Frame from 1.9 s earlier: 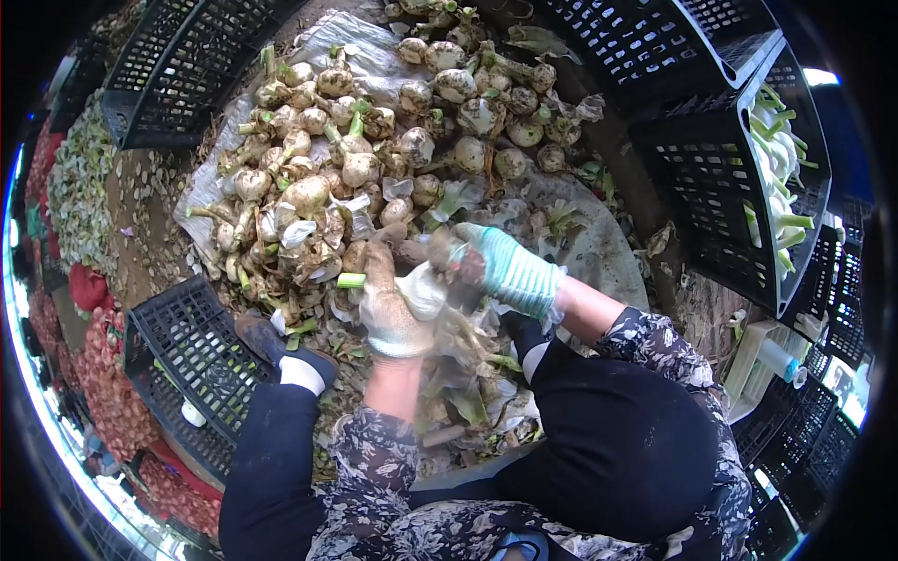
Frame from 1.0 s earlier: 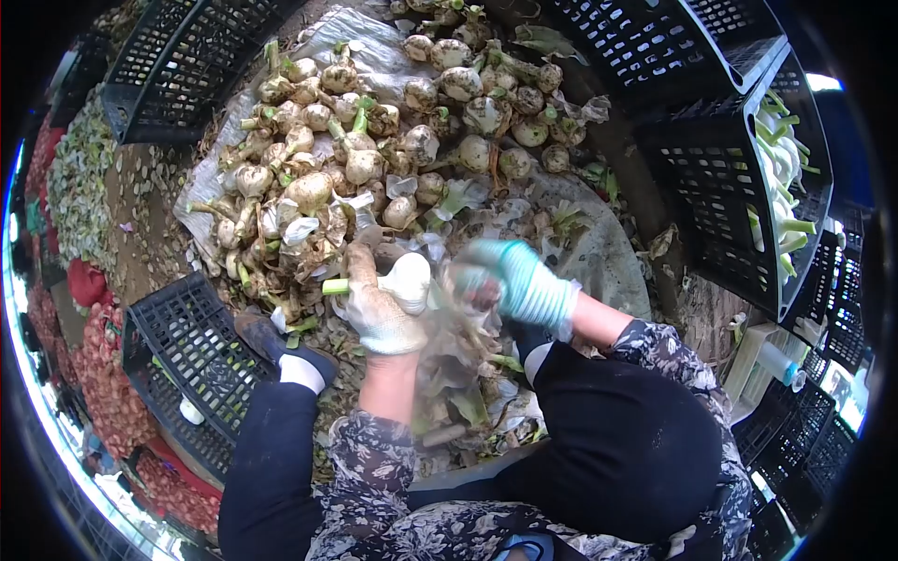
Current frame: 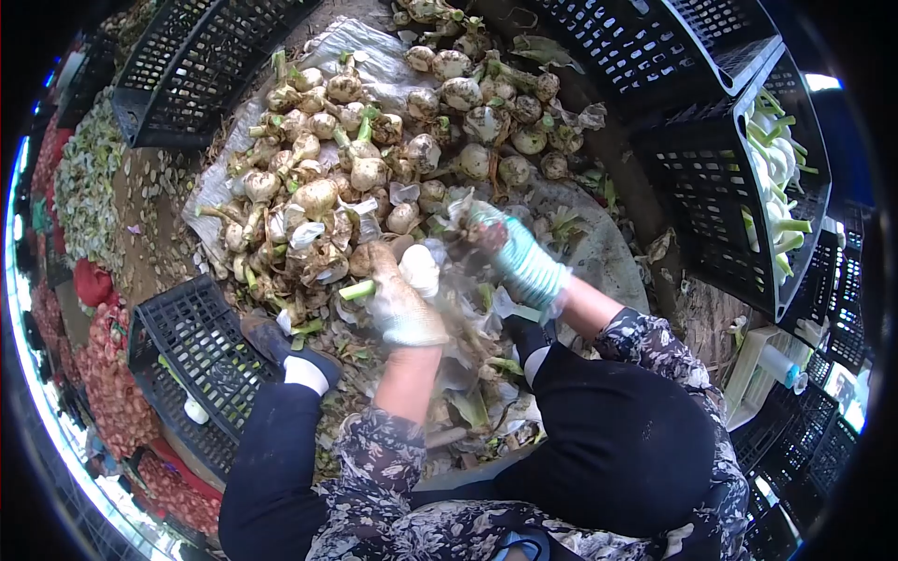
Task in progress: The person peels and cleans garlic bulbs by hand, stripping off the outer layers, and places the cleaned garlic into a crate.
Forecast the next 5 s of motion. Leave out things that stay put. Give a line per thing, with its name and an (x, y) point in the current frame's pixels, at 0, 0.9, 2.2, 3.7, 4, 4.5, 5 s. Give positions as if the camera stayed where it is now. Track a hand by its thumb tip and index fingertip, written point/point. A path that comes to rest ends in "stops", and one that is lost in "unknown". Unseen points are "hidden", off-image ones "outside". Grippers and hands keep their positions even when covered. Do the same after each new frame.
garlic bulb with short green stem: (417, 271) (460, 294) hidden hidden hidden hidden hidden
garlic bulb with long green stem: (554, 165) (554, 165) hidden (443, 264) (436, 256) (437, 262) (418, 297)
left hand: (376, 245)/(404, 239) (425, 251)/(471, 244) (432, 243)/(466, 237) (454, 272)/(422, 234) (409, 244)/(426, 225) (461, 275)/(439, 233) (410, 313)/(442, 254)
right hand: (457, 233)/(444, 221) (476, 315)/(455, 258) (498, 256)/(474, 229) (457, 253)/(454, 232) (463, 258)/(457, 235) (482, 269)/(467, 255) (508, 224)/(499, 217)

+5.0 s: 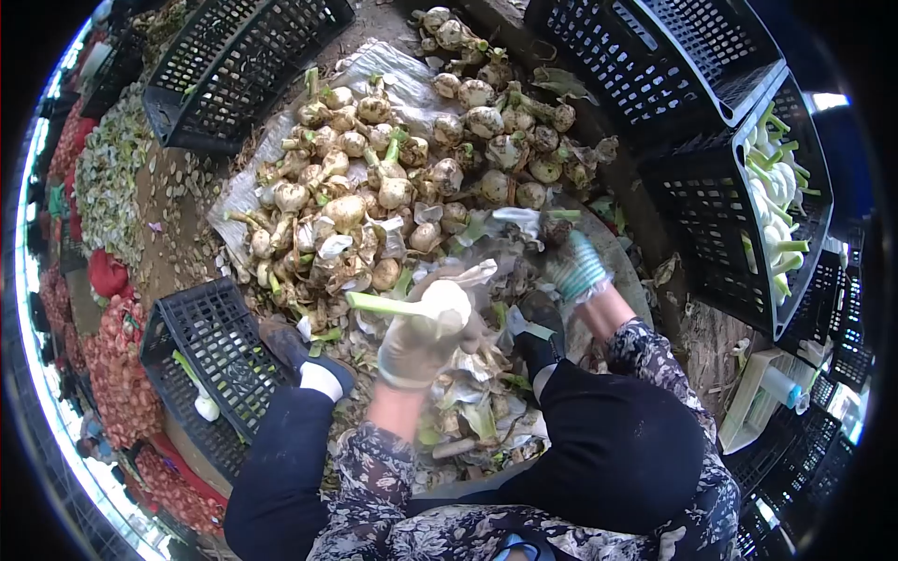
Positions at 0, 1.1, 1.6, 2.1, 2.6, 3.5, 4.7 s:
garlic bulb with long green stem: (443, 306) (463, 288) (466, 290) (446, 286) (452, 275) (434, 296) (427, 294)
left hand: (437, 319)/(466, 269) (468, 306)/(455, 262) (464, 312)/(462, 267) (418, 267)/(428, 259) (427, 273)/(424, 258) (396, 279)/(404, 280) (370, 270)/(390, 287)
right hand: (524, 246)/(515, 239) (501, 253)/(494, 244) (497, 260)/(491, 250) (468, 281)/(471, 276) (497, 258)/(491, 239) (486, 262)/(482, 260) (470, 294)/(461, 253)

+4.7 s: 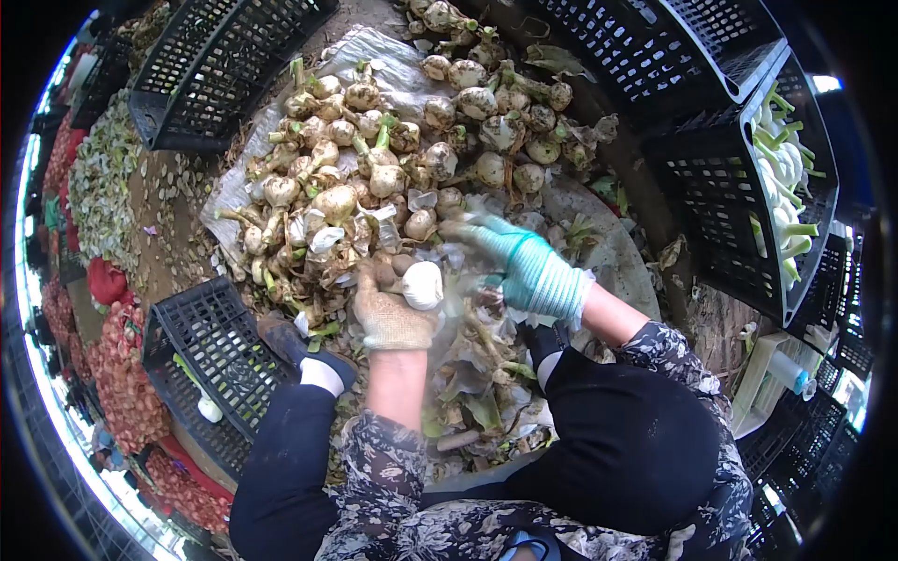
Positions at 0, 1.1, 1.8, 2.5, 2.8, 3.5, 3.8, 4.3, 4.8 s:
garlic bulb with long green stem: (422, 285) (837, 235) hidden hidden hidden hidden hidden hidden hidden
large garlic bulb with thick stem: hidden hidden (478, 298) (453, 273) (457, 275) (459, 284) (448, 297) outside outside
left hand: (362, 263)/(383, 279) (368, 259)/(375, 274) (436, 262)/(490, 246) (493, 301)/(421, 237) (498, 307)/(420, 236) (429, 268)/(440, 249) (390, 269)/(454, 261) outside/(291, 502) outside
right hand: (467, 284)/(455, 241) (612, 135)/(595, 121) (519, 246)/(500, 221) (471, 248)/(478, 246) (483, 253)/(488, 254) (486, 279)/(471, 250) (522, 243)/(501, 228) outside unknown

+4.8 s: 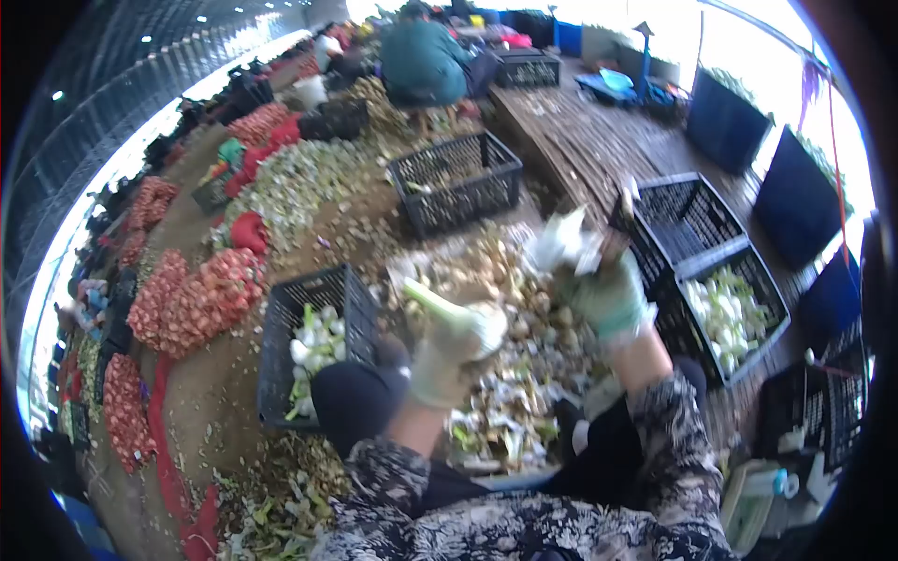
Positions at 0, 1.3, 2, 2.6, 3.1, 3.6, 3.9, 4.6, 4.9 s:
large garlic bulb with thick stem: (477, 327) (477, 354) (468, 359) (455, 371) (446, 357) (469, 323) (341, 286) (309, 338) (309, 338)
heap of garlic peels: (502, 418) (502, 418) (502, 418) (502, 418) (502, 418) (502, 418) (502, 418) (502, 418) (484, 414)
left hand: (480, 340)/(483, 303) (524, 325)/(507, 293) (503, 300)/(496, 291) (476, 291)/(492, 281) (470, 299)/(485, 289) (457, 293)/(473, 287) (374, 249)/(363, 247) (404, 266)/(403, 262) (407, 269)/(412, 267)
right hand: (603, 238)/(577, 229) (535, 313)/(532, 304) (524, 307)/(525, 305) (524, 313)/(524, 292) (532, 337)/(527, 316) (539, 329)/(534, 319) (538, 331)/(538, 327) (485, 318)/(474, 296) (485, 379)/(482, 357)

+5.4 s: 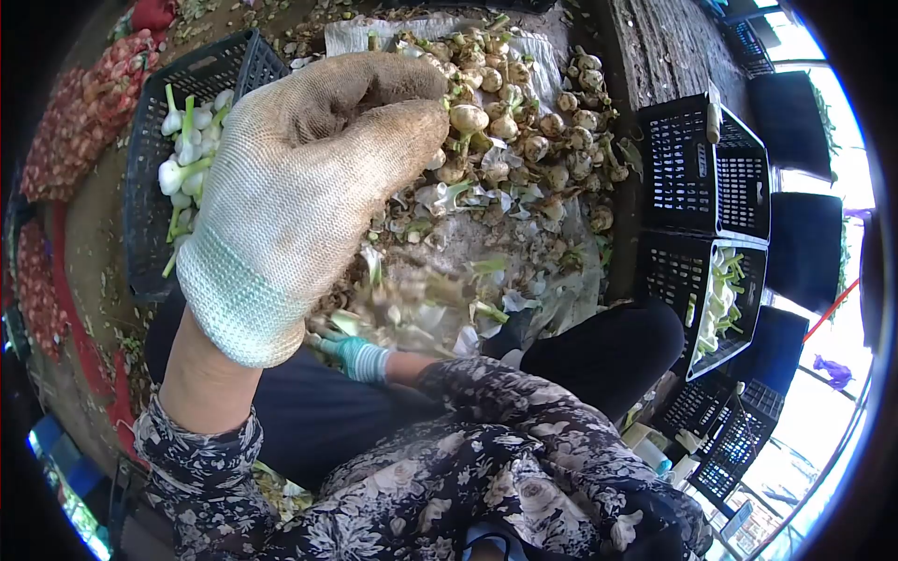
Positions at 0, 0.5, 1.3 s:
heap of garlic peels: (386, 311) (403, 346) (382, 356)
left hand: (419, 121)/(434, 88) (400, 115)/(422, 86) (343, 116)/(379, 80)
right hand: (342, 361)/(312, 319) (381, 272)/(388, 233) (344, 286)/(357, 261)

